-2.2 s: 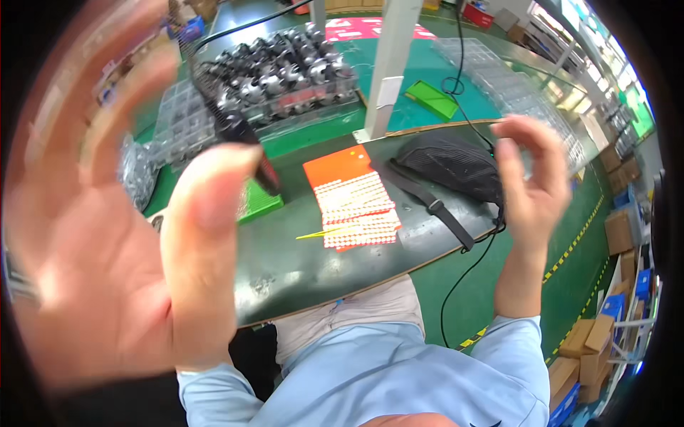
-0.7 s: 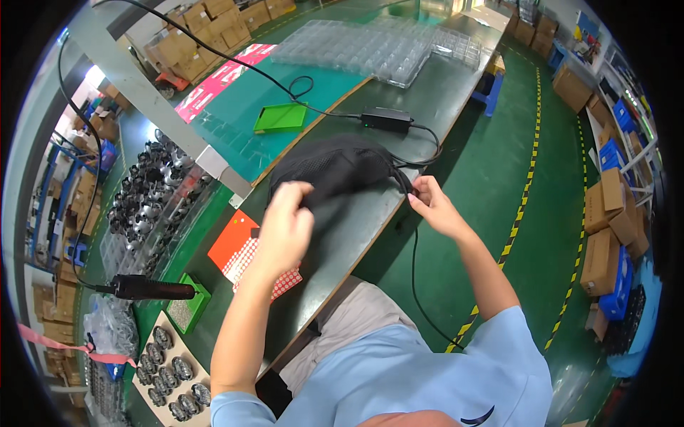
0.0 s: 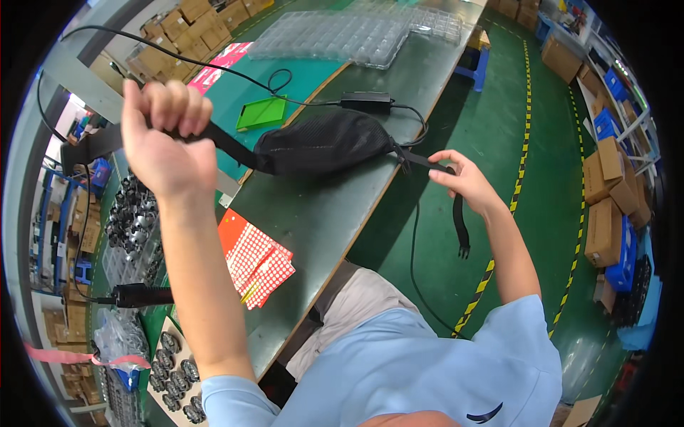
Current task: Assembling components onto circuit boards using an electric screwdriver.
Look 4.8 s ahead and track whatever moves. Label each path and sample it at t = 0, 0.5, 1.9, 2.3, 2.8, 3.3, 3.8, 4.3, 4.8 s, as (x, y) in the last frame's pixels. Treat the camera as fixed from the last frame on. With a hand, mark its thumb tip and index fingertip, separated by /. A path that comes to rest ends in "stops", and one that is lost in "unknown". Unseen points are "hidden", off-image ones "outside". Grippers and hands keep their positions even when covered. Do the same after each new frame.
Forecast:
black waist bag: (324, 144) (351, 140) (328, 180) (319, 199) (303, 209) (342, 186) (343, 182) (343, 182) (313, 194)
left hand: (132, 83)/(156, 126) (106, 8)/(111, 51) (100, 141)/(131, 188) (138, 209)/(163, 234) (220, 343)/(205, 327) (333, 420)/(340, 422) (399, 416)/(406, 419) (421, 422)/(431, 423) outside
right hand: (430, 172)/(431, 162) (410, 197)/(409, 190) (401, 202)/(403, 196) (403, 228)/(404, 224) (412, 227)/(406, 226) (429, 262)/(424, 252) (473, 278)/(465, 274) (490, 258)/(481, 259) (258, 289)/(240, 287)

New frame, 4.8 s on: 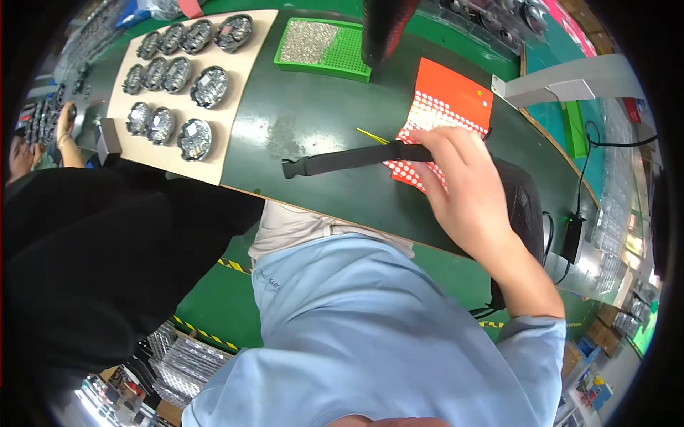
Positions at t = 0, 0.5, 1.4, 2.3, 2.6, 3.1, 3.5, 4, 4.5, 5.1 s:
black waist bag: (522, 213) (502, 254) (433, 319) (349, 285) (324, 287) hidden hidden hidden hidden hidden
left hand: (235, 304)/(241, 315) (229, 294)/(236, 304) (236, 284)/(241, 299) (317, 258)/(319, 273) (308, 240)/(328, 270) (341, 258)/(337, 275) (344, 252)/(338, 280) (361, 262)/(341, 276) (360, 252)/(343, 281) (355, 251)/(342, 291)
right hand: (427, 177)/(426, 152) (429, 155)/(439, 142) (506, 326)/(501, 320) (351, 303)/(347, 288) (338, 301)/(340, 285) (340, 302)/(338, 295) (333, 308)/(343, 297) (347, 307)/(350, 300) (333, 306)/(343, 294) (339, 309)/(345, 302)

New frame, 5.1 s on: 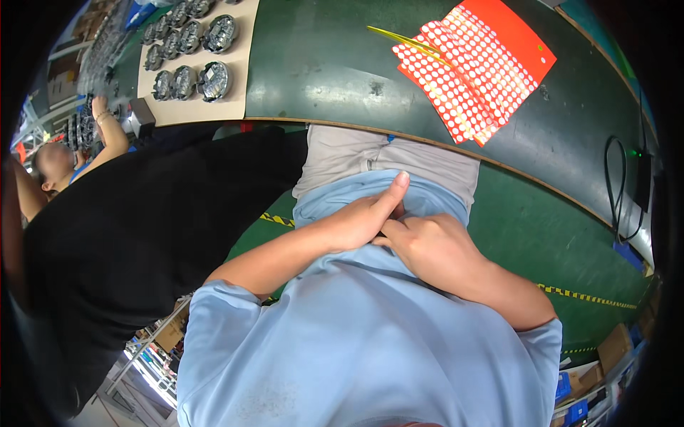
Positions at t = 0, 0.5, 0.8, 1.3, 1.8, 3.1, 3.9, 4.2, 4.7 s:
black waist bag: hidden hidden hidden hidden hidden (410, 243) (446, 233) hidden hidden
red sheets of white dot stickers: (476, 70) (476, 70) (476, 70) (476, 70) (476, 70) (476, 70) (476, 70) (476, 70) (492, 54)
left hand: (402, 174)/(395, 229) (385, 163)/(396, 214) (378, 160)/(395, 211) (396, 169)/(401, 214) (379, 166)/(392, 208) (356, 246)/(352, 235) (418, 238)/(430, 226) (394, 160)/(400, 156) outside
right hand: (388, 246)/(396, 238) (383, 246)/(391, 237) (381, 249)/(381, 229) (381, 248)/(394, 238) (377, 248)/(384, 239) (465, 253)/(472, 265) (465, 228)/(470, 224) (503, 155)/(510, 144) (469, 94)/(488, 48)

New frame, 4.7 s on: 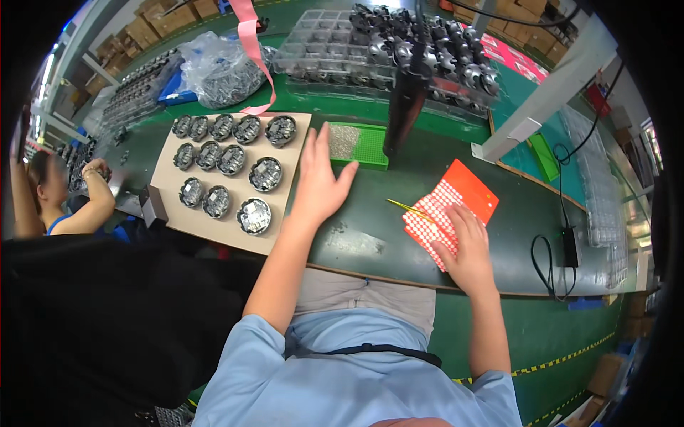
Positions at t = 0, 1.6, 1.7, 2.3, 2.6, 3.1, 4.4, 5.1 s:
green tray of screws: (357, 144) (365, 202) (368, 202) (374, 214) (390, 245) (420, 257) stops
red sheets of white dot stickers: (452, 212) (464, 202) stops
left hand: (353, 165)/(324, 125) (338, 226)/(322, 208) (338, 227)/(323, 210) (336, 213)/(332, 205) (345, 197)/(371, 185) (371, 224)/(405, 207) (405, 250)/(405, 218) (415, 291)/(404, 217)
right hand: (436, 245)/(451, 211) (379, 235)/(396, 193) (379, 244)/(397, 197) (375, 256)/(406, 206) (398, 290)/(426, 234) (467, 267)/(461, 224) (486, 238)/(448, 212) (474, 229)/(442, 214)

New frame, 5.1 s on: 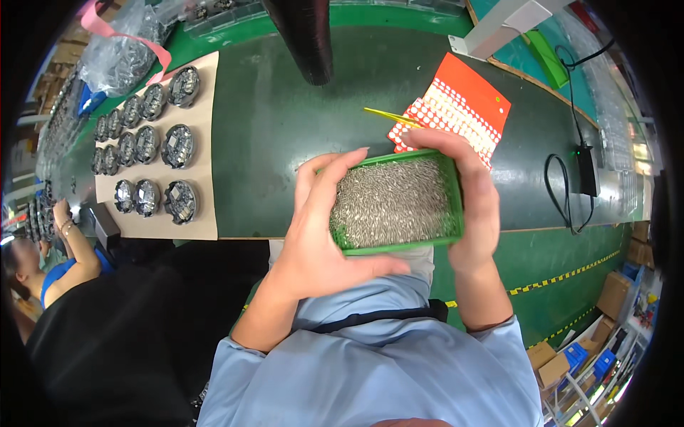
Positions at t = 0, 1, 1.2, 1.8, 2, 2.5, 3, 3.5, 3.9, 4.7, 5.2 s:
green tray of screws: (394, 203) (357, 189) (353, 189) (379, 215) (371, 193) (363, 187) (360, 193) (283, 161) (276, 176) (311, 142) (320, 126)
red sheets of white dot stickers: (457, 112) (457, 112) (457, 112) (457, 112) (457, 112) (457, 112) (457, 112) (457, 112) (457, 112) (457, 112) (474, 124)
left hand: (396, 257)/(360, 156) (367, 226)/(323, 154) (368, 225)/(320, 154) (381, 260)/(342, 165) (312, 193)/(334, 142) (320, 168)/(333, 138) (346, 188)/(325, 133) (304, 205)/(254, 128) (293, 213)/(245, 145) (321, 182)/(298, 114) (319, 168)/(299, 94)
right hand: (473, 169)/(418, 143) (372, 279)/(382, 196) (366, 264)/(379, 185) (445, 179)/(410, 148) (441, 162)/(397, 134) (443, 146)/(392, 115) (449, 139)/(389, 108) (405, 126)/(401, 106) (372, 156)/(376, 143) (323, 172)/(321, 159) (481, 153)/(485, 130)

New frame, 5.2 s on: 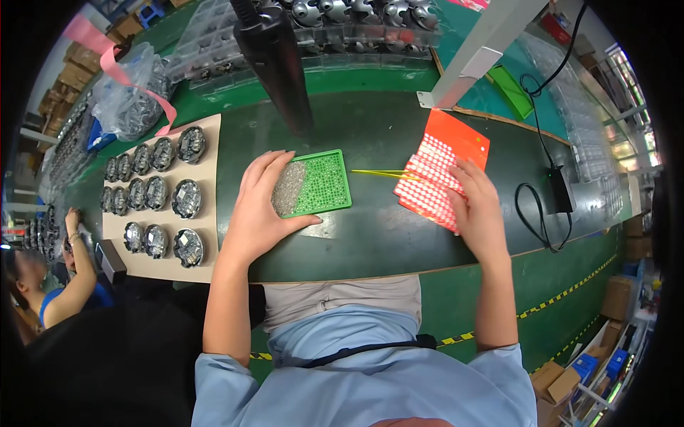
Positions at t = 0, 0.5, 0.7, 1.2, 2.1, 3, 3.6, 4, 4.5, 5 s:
green tray of screws: (310, 184) (329, 173) (325, 175) (310, 173) stops
red sheets of white dot stickers: (442, 169) (460, 162) (459, 168) stops
yellow tweezers: (381, 173) (403, 171) (389, 175) stops
round housing with circuit board: (189, 248) (189, 248) (189, 248) (188, 249) (303, 225) (312, 247) (303, 241) stops
left hand: (310, 220)/(291, 155) (331, 204)/(307, 140) (334, 206)/(305, 139) (207, 245)/(179, 233) (326, 250)/(294, 212) (303, 237)/(320, 220) (297, 226)/(313, 212) (294, 227)/(302, 211) stops
right hand: (453, 193)/(455, 172) (451, 190)/(444, 162) (402, 161)/(396, 149) (379, 152)/(376, 147) (317, 224)/(312, 198) (327, 232)/(314, 198) (314, 229)/(305, 206) (310, 230)/(304, 199) (311, 224)/(300, 199) (313, 224)/(309, 195)

